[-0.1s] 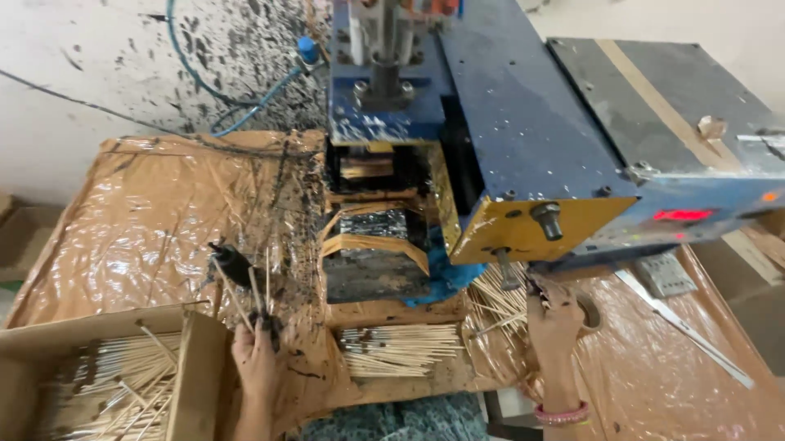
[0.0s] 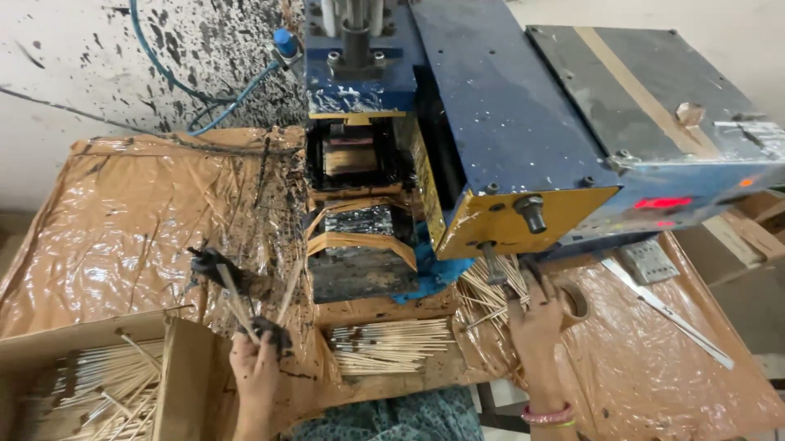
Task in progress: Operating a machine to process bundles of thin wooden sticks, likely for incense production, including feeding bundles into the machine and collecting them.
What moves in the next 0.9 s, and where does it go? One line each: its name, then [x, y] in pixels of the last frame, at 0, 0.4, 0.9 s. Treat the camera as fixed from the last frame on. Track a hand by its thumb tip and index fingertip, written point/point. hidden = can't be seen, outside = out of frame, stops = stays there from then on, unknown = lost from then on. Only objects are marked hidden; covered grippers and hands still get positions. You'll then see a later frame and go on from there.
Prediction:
small bunch of thin wooden sticks: [238, 301] [305, 251] [288, 181]
single thin wooden stick: [291, 288] [359, 281] [336, 219]
left hand: [274, 330]/[277, 328] [306, 285]/[309, 300] [308, 210]/[312, 220]
right hand: [513, 296]/[516, 273] [421, 274]/[415, 262] [415, 236]/[404, 214]

